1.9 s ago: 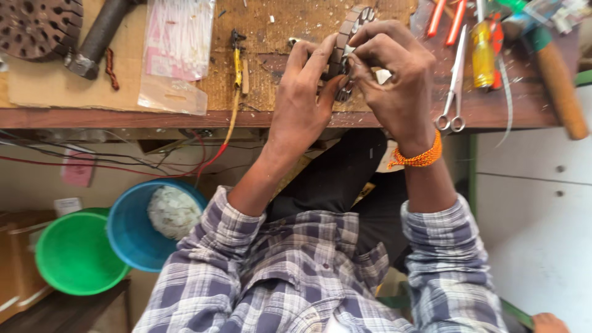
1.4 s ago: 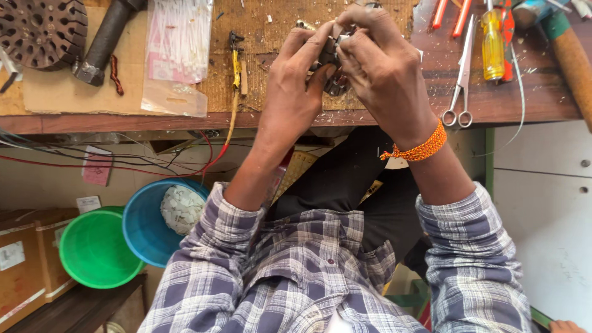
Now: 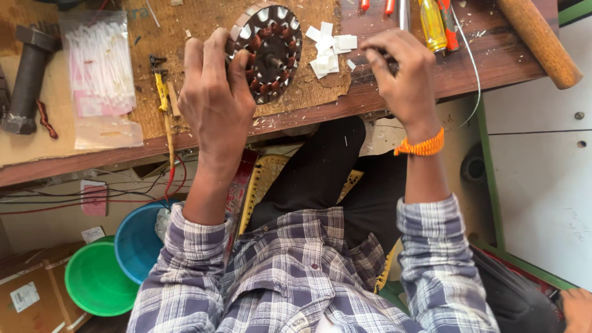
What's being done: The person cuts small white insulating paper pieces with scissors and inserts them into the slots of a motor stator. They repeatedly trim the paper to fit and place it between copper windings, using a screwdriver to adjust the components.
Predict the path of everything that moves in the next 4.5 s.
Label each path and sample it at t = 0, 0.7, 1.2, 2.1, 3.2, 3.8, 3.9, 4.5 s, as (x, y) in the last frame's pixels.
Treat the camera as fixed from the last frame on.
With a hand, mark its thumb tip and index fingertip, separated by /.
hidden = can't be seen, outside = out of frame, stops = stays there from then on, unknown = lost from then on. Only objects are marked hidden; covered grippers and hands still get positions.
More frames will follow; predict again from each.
motor stator with copper windings: (265, 53) (267, 55) (265, 56) (272, 66) stops
steel scissors: (403, 17) (403, 17) (403, 17) (403, 17) (403, 17) (418, 86) (418, 87) (379, 173)
small white paper piece: hidden (358, 46) (351, 47) (356, 49) (352, 152) (341, 164) (341, 167) (369, 159)
left hand: (242, 52)/(223, 34) (248, 54)/(234, 45) (244, 68)/(231, 50) (269, 116)/(274, 111) (350, 155)/(361, 135) (338, 162)/(343, 157) (337, 164)/(341, 162) (366, 154)/(369, 153)
right hand: (367, 47)/(363, 42) (363, 54)/outside (354, 51)/(362, 35) (361, 49)/(368, 42) (364, 150)/(369, 142) (395, 113)/(421, 80) (392, 117)/(422, 79) (357, 238)/(349, 206)

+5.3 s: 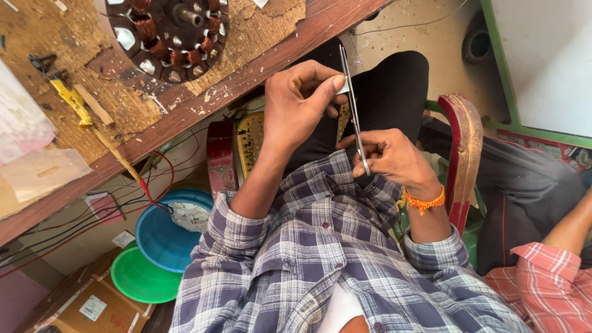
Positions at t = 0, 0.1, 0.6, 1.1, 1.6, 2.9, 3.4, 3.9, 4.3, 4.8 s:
motor stator with copper windings: (166, 25) (166, 25) (166, 25) (166, 25) (166, 25) (166, 25) outside outside outside outside
steel scissors: (353, 106) (354, 105) outside outside stops
small white paper piece: (343, 86) (344, 86) (348, 79) (329, 88) (343, 93) (337, 84) (209, 54) outside outside outside
left hand: (340, 77)/(342, 80) (341, 79)/(342, 82) (341, 80)/(338, 72) (322, 88)/(317, 89) (336, 95)/(335, 95) (296, 90)/(298, 99) (182, 30)/(129, 0) (175, 9)/outside (179, 2)/outside outside
right hand: (351, 173)/(343, 149) (355, 165)/(344, 149) (409, 17)/(432, 3) outside (349, 96)/(348, 85) (346, 79)/(349, 84) (217, 51)/(215, 48) outside outside outside

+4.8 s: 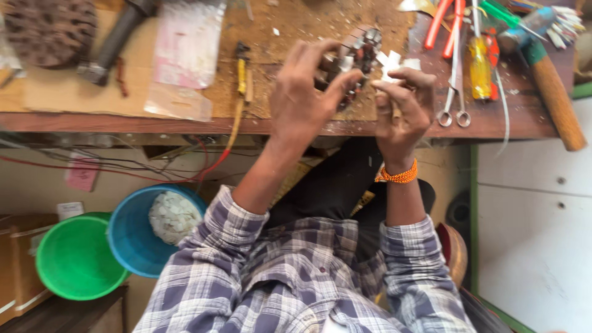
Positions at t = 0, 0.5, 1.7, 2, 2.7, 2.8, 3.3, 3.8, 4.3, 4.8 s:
motor stator with copper windings: (356, 65) (348, 73) (337, 75) stops
steel scissors: (456, 76) (456, 76) (456, 76) (456, 76) (429, 119) (430, 131) (376, 218) (378, 219) (378, 216) (401, 194)
small white paper piece: hidden (408, 69) (414, 150) (391, 173) (379, 199) (378, 199) (383, 197) (382, 201) (374, 201) (354, 178)
left hand: (354, 75)/(335, 46) (337, 68)/(322, 51) (336, 91)/(325, 58) (381, 177)/(399, 166) (379, 193)/(380, 193) (377, 196)/(377, 197) (380, 192)/(381, 192) (381, 194)/(381, 196) (369, 194)/(369, 197) (355, 176)/(352, 172)
right hand: (378, 86)/(378, 78) (407, 78)/(409, 54) (421, 153)/(434, 140) (389, 177)/(414, 153) (403, 160)/(445, 131) (410, 171)/(449, 142) (358, 258)/(352, 233) (354, 266)/(352, 240) (356, 251)/(352, 242) (375, 222)/(394, 197)

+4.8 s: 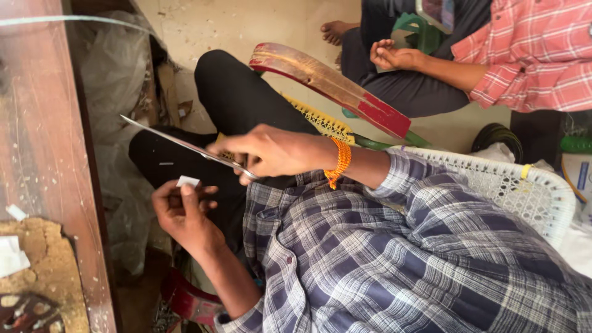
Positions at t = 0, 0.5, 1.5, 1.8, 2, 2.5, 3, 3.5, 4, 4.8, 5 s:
motor stator with copper windings: (28, 316) (28, 316) (28, 316) (28, 316) (28, 316) (28, 316) (28, 316) outside outside outside outside
steel scissors: (196, 150) (133, 145) outside stops
small white paper piece: (188, 182) (180, 188) (197, 182) (207, 203) (206, 217) (186, 237) (151, 241) outside outside outside outside
left hand: (184, 184)/(179, 184) (175, 190)/(172, 192) (192, 191)/(195, 182) (210, 220)/(195, 222) (213, 233)/(205, 233) (189, 241)/(191, 251) (124, 289)/(117, 294) (34, 301)/outside (29, 318)/outside (33, 321)/outside (31, 319)/outside
right hand: (238, 181)/(204, 150) (11, 128)/(2, 110) (200, 179)/(194, 173) (207, 189)/(210, 185) (213, 199)/(209, 193) (193, 239)/(186, 226) (157, 238)/(148, 236) outside outside outside outside

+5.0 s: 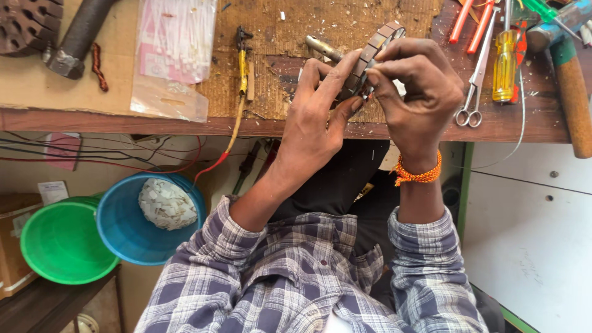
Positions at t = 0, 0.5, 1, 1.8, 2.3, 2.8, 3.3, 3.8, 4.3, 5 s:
motor stator with copper windings: (370, 63) (367, 65) (364, 65) (375, 70) (385, 70) (369, 66) (369, 61) (382, 57) (377, 72) (370, 68)
left hand: (357, 102)/(355, 53) (356, 104)/(354, 55) (358, 102)/(358, 48) (373, 74)/(351, 30) (366, 83)/(367, 38) (363, 87)/(354, 38) (353, 90)/(357, 41) (387, 62)/(368, 31) (365, 56)/(348, 23) (353, 70)/(355, 23)
right hand: (370, 65)/(378, 66) (371, 74)/(375, 80) (363, 75)/(370, 71) (370, 111)/(375, 97) (383, 87)/(392, 73) (365, 64)/(376, 58) (363, 75)/(367, 66) (400, 104)/(399, 103) (433, 138)/(421, 138) (344, 119)/(380, 42)

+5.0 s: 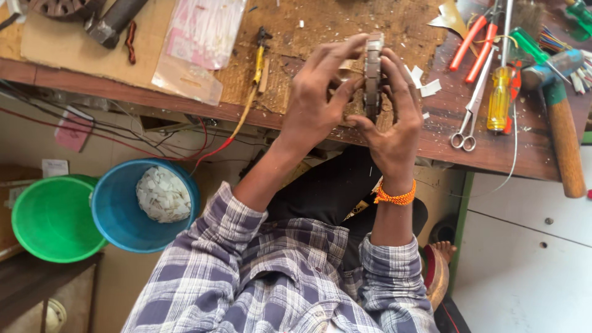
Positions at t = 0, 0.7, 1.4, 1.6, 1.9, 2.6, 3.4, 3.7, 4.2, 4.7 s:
motor stator with copper windings: (373, 78) (377, 79) (376, 86) (378, 86) (375, 85) (367, 99) (371, 89) (368, 84) (366, 87) (365, 88)
small white paper piece: hidden hidden hidden hidden hidden hidden hidden hidden (441, 102) (417, 145)
left hand: (358, 81)/(363, 37) (369, 70)/(377, 36) (366, 85)/(376, 54) (367, 81)/(374, 54) (367, 70)/(375, 50) (352, 105)/(363, 82) (375, 123)/(360, 64) (362, 90)/(366, 44) (363, 96)/(355, 49) (330, 129)/(330, 125)
right hand: (345, 124)/(385, 60) (349, 115)/(394, 64) (354, 120)/(391, 80) (357, 115)/(393, 75) (351, 121)/(393, 73) (367, 105)/(381, 83) (450, 89)/(443, 78) (458, 94)/(442, 77) (450, 108)/(453, 92) (416, 156)/(423, 141)

